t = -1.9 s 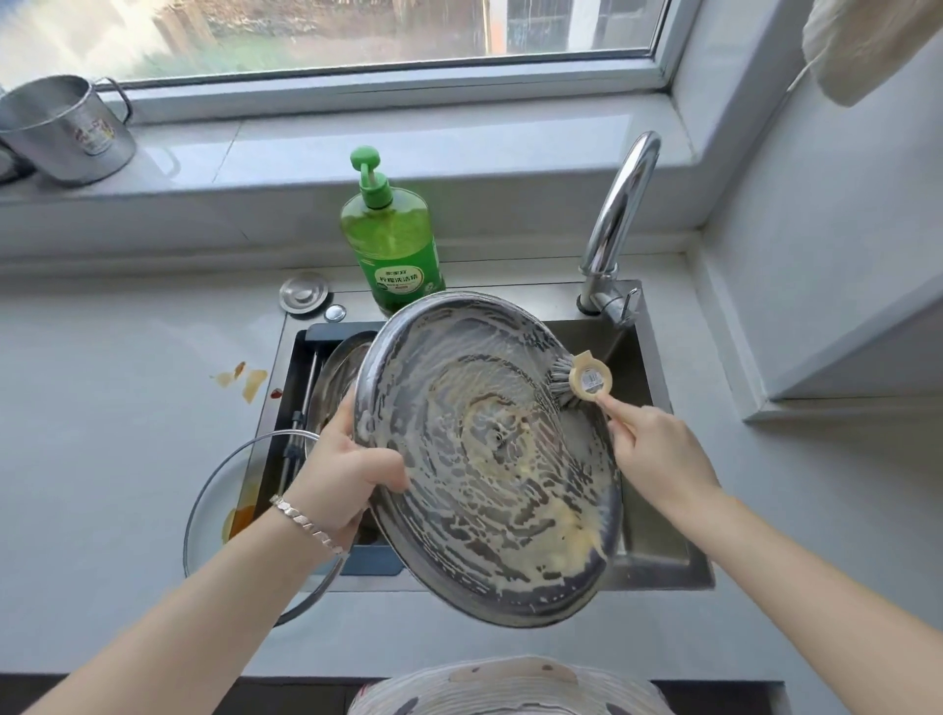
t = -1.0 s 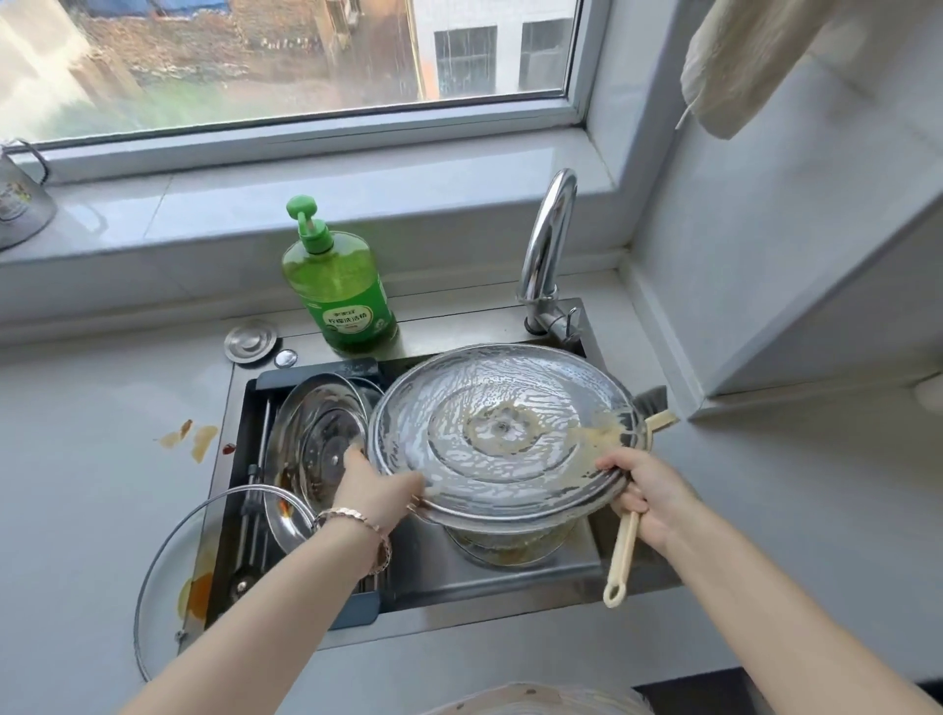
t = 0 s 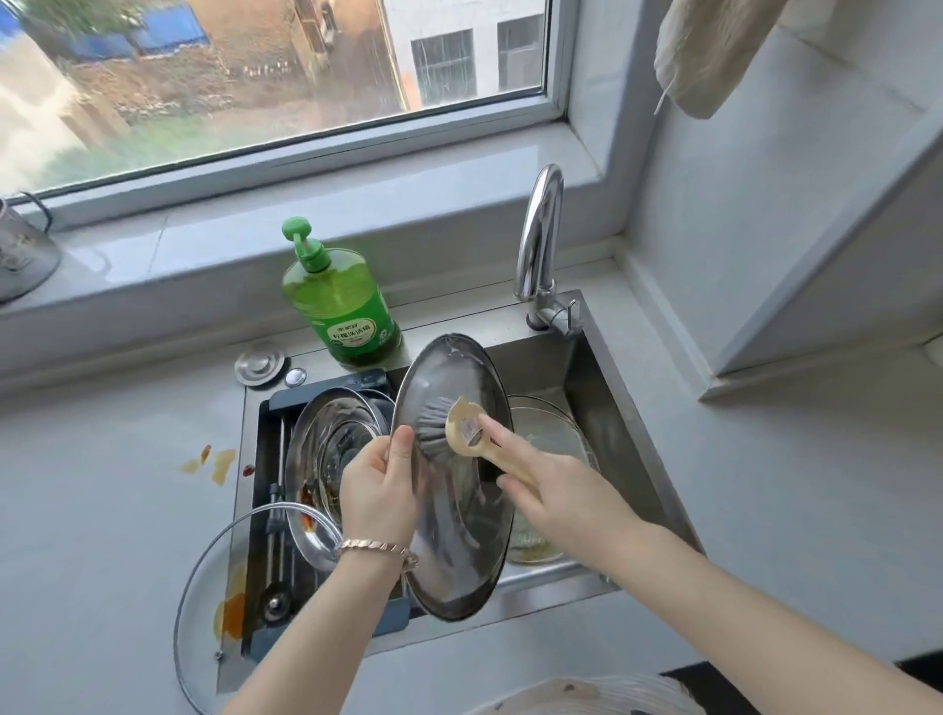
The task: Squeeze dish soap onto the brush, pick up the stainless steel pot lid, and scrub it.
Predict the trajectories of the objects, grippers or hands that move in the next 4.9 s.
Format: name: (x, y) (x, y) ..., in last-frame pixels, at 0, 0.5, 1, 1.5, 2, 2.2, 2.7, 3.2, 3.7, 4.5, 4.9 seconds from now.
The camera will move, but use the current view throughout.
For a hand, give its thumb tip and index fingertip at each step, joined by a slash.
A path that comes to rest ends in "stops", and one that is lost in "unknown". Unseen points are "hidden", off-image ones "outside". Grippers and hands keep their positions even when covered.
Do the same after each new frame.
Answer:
stainless steel pot lid with black knob: (454, 479) (482, 486) (442, 469) (449, 472) (435, 451) (430, 446) (424, 458) (426, 466) (432, 484) (440, 494) (436, 472)
beige long-handled dish brush: (464, 429) (508, 347) (439, 465) (460, 391) (433, 492) (451, 434) (461, 442) (474, 424) (451, 426) (478, 367) (496, 363)
left hand: (401, 421)/(409, 472) (445, 438)/(451, 490) (392, 412)/(410, 468) (397, 407)/(409, 470) (368, 403)/(385, 464) (367, 399)/(384, 463) (350, 399)/(362, 465) (363, 405)/(371, 474) (380, 415)/(378, 479) (416, 438)/(388, 497) (413, 437)/(399, 486)
right hand: (497, 472)/(474, 403) (518, 371)/(502, 340) (463, 495)/(422, 467) (488, 422)/(453, 396) (471, 527)/(428, 495) (473, 459)/(447, 434) (477, 477)/(455, 443) (491, 452)/(474, 421) (470, 462)/(448, 428) (496, 390)/(474, 362) (511, 393)/(491, 359)

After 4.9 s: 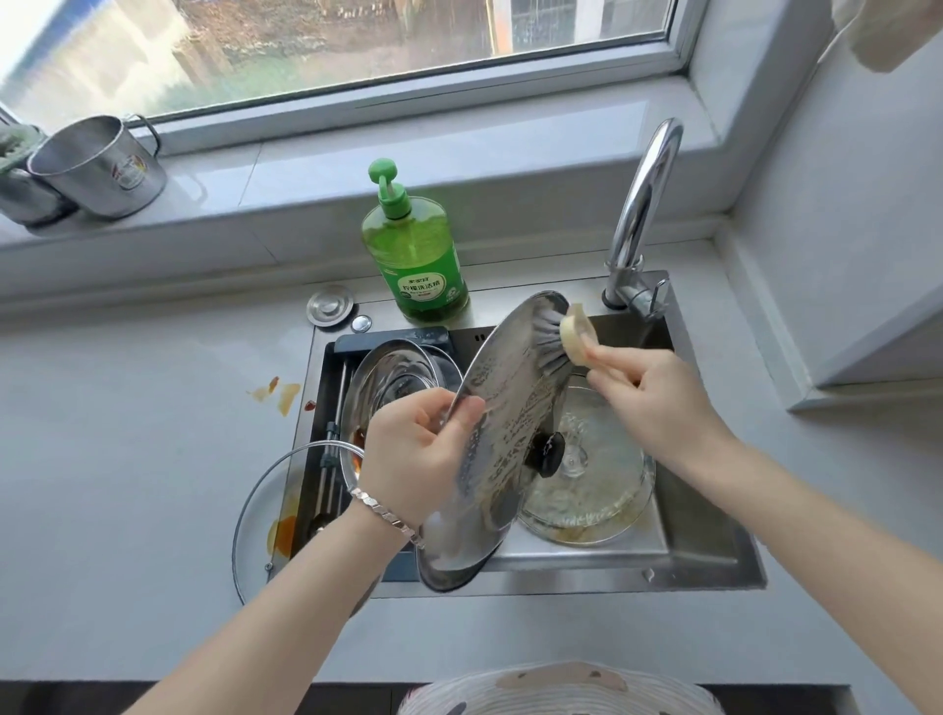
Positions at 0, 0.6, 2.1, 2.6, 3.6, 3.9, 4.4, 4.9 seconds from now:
stainless steel pot lid with black knob: (501, 439) (509, 421) (487, 409) (509, 405) (539, 411) (561, 441) (539, 477) (544, 478)
beige long-handled dish brush: (575, 336) (595, 360) (573, 405) (561, 403) (625, 418) (635, 389) (551, 436) (563, 367)
left hand: (481, 400)/(463, 446) (483, 381)/(483, 419) (457, 378)/(466, 422) (500, 386)/(505, 430) (526, 456)/(524, 461) (515, 449)/(523, 419) (506, 487)/(547, 404) (497, 491)/(541, 402)
right hand: (587, 369)/(570, 331) (599, 391)/(594, 354) (584, 426)/(562, 406) (578, 429)/(552, 396) (571, 410)/(582, 419) (587, 427)/(597, 401) (569, 453)/(547, 396) (587, 392)/(552, 341)

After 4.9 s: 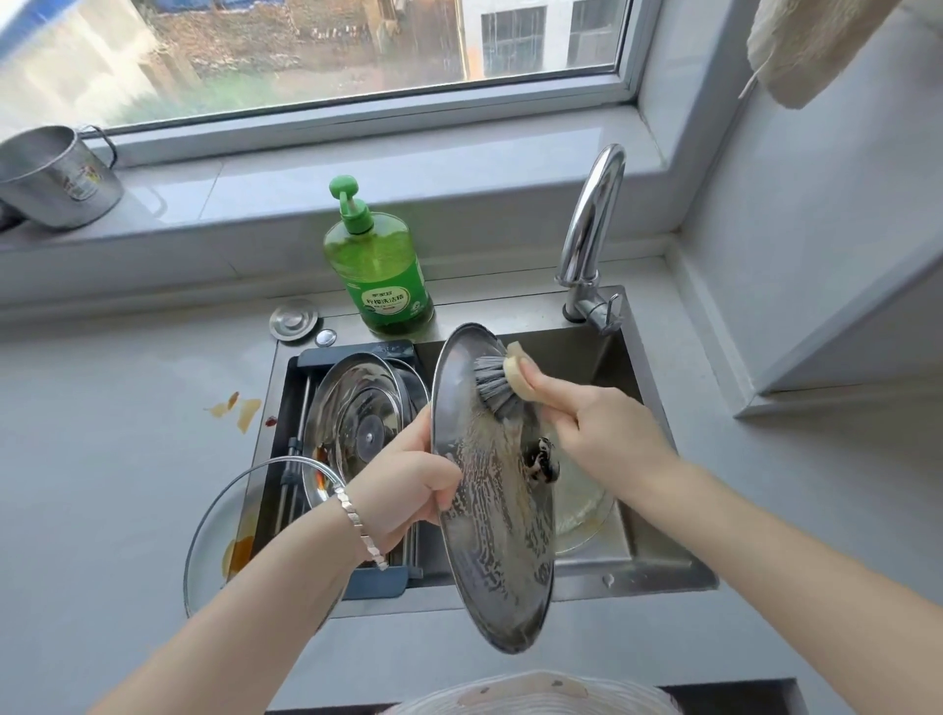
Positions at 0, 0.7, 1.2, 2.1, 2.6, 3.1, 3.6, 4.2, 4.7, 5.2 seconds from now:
stainless steel pot lid with black knob: (495, 484) (463, 465) (457, 465) (444, 444) (447, 449) (459, 447) (461, 437) (454, 438) (449, 415) (444, 427)
beige long-handled dish brush: (516, 376) (475, 369) (466, 394) (486, 342) (507, 343) (494, 379) (533, 377) (536, 372) (523, 331) (531, 332)
left hand: (448, 498)/(493, 410) (427, 498)/(476, 401) (426, 490)/(472, 401) (418, 392)/(401, 450) (421, 391)/(389, 447) (410, 388)/(391, 446) (405, 365)/(402, 421) (398, 379)/(388, 442) (406, 371)/(389, 431) (430, 407)/(399, 451)
right hand: (539, 401)/(505, 351) (492, 387)/(465, 358) (482, 420)/(457, 383) (500, 366)/(479, 333) (521, 367)/(505, 331) (507, 412)/(490, 376) (542, 398)/(523, 364) (544, 394)/(530, 367) (543, 356)/(534, 321) (547, 343)/(533, 321)

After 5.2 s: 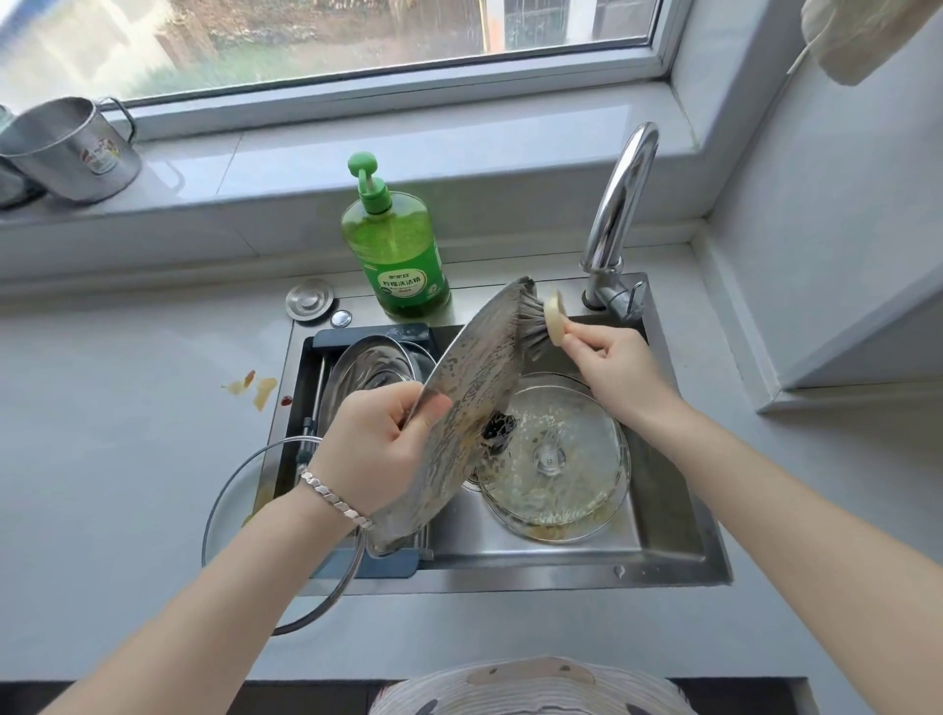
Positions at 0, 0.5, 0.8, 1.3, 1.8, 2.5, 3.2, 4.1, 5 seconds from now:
stainless steel pot lid with black knob: (463, 416) (466, 400) (485, 398) (487, 421) (478, 448) (488, 464) (487, 446) (495, 452) (477, 428)
beige long-handled dish brush: (553, 320) (591, 391) (569, 397) (550, 369) (516, 378) (490, 379) (546, 317) (513, 348) (528, 360)
left hand: (449, 395)/(417, 438) (415, 361)/(407, 420) (452, 395)/(465, 415) (404, 441)/(458, 378) (412, 470)/(452, 408) (442, 478)/(490, 414) (434, 475)/(493, 408) (425, 484)/(482, 417) (408, 475)/(454, 415)
right hand: (568, 332)/(554, 309) (563, 377)/(562, 396) (526, 374)/(536, 393) (531, 406)/(545, 355) (534, 395)/(509, 366) (519, 388)/(483, 370) (561, 336)/(539, 306) (531, 378)/(508, 345) (546, 388)/(530, 356)

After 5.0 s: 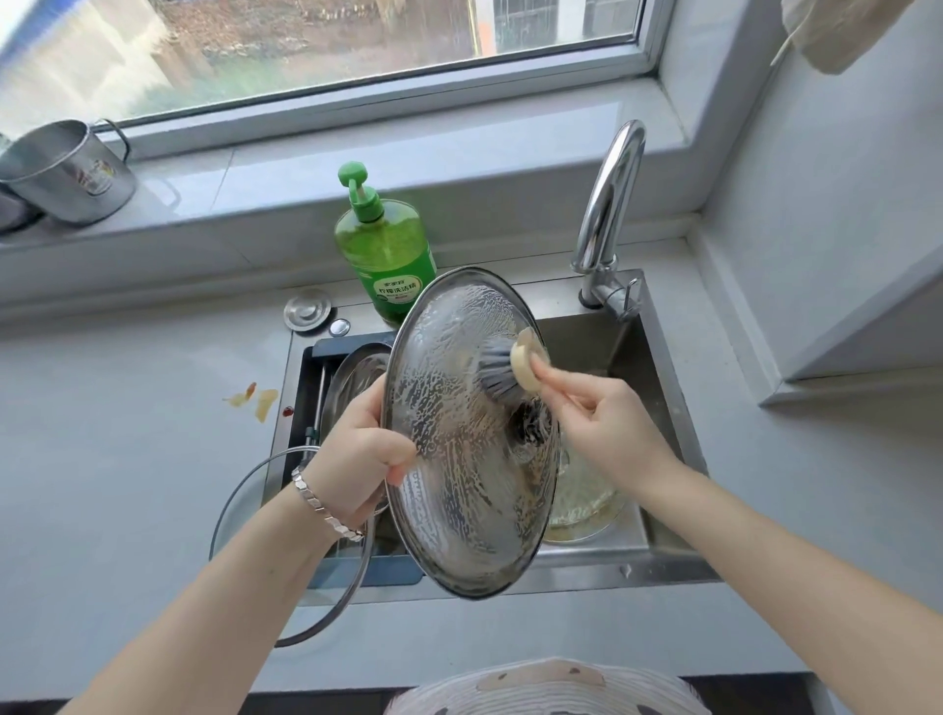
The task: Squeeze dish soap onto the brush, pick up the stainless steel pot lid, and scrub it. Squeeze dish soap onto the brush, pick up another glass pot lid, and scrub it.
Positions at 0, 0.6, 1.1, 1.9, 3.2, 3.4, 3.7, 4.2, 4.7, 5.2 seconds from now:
stainless steel pot lid with black knob: (471, 433) (479, 429) (486, 467) (473, 431) (533, 441) (531, 450) (531, 466) (497, 472) stops
beige long-handled dish brush: (523, 363) (556, 330) (563, 330) (602, 397) (623, 438) (628, 441) (631, 439) (482, 298) (379, 252) (372, 250)
left hand: (404, 484)/(449, 422) (425, 478)/(461, 428) (427, 500)/(465, 455) (425, 460)/(462, 413) (444, 404)/(466, 391) (434, 402)/(458, 385) (430, 408)/(456, 390) (326, 235)/(329, 192) (373, 158)/(385, 196) (373, 163)/(380, 184)
right hand: (542, 391)/(525, 358) (570, 352)/(559, 321) (572, 335)/(557, 317) (596, 411)/(592, 416) (590, 451)/(595, 448) (597, 459)/(608, 455) (614, 461)/(621, 462) (490, 308)/(479, 323) (390, 261)/(384, 276) (388, 264)/(380, 277)

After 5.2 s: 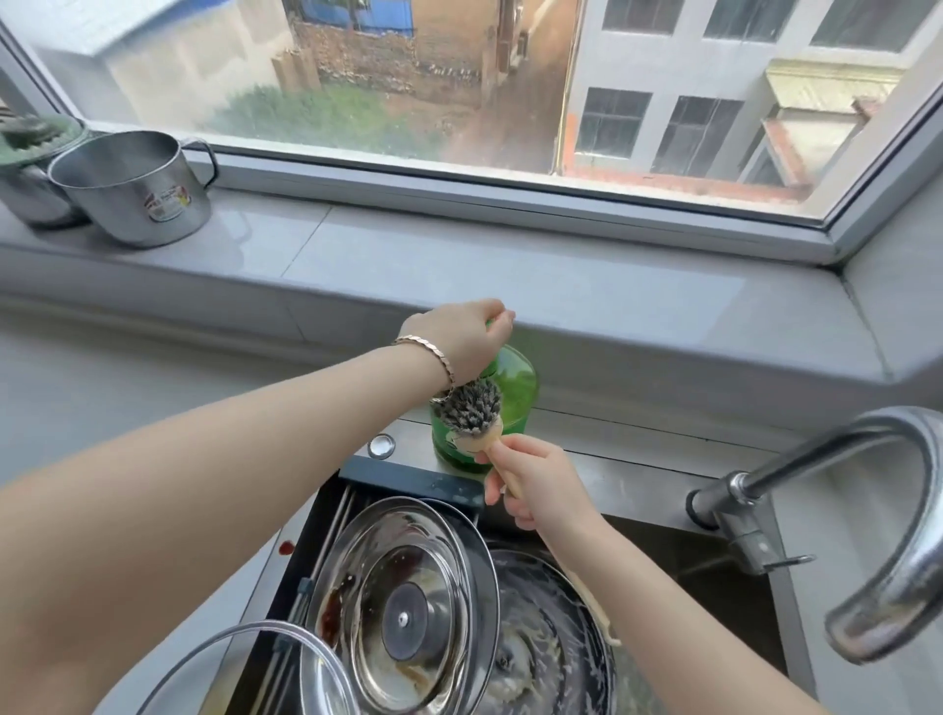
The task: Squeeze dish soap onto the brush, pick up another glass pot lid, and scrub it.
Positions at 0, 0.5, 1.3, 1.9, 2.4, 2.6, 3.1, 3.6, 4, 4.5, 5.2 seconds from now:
beige long-handled dish brush: (474, 420) (472, 435) (501, 597) (460, 704) outside outside outside outside outside outside outside
glass pot lid with metal rim: (248, 686) (248, 686) (248, 686) (248, 686) outside outside outside outside outside outside outside
left hand: (505, 305)/(500, 322) (508, 292)/(487, 304) (500, 308)/(464, 298) (290, 712)/(345, 624) (316, 673)/(314, 684) (298, 653)/(297, 672) outside/(526, 712) outside outside outside outside
right hand: (489, 444)/(476, 464) (483, 459)/(476, 481) (517, 618)/(502, 658) outside outside outside outside outside outside outside outside

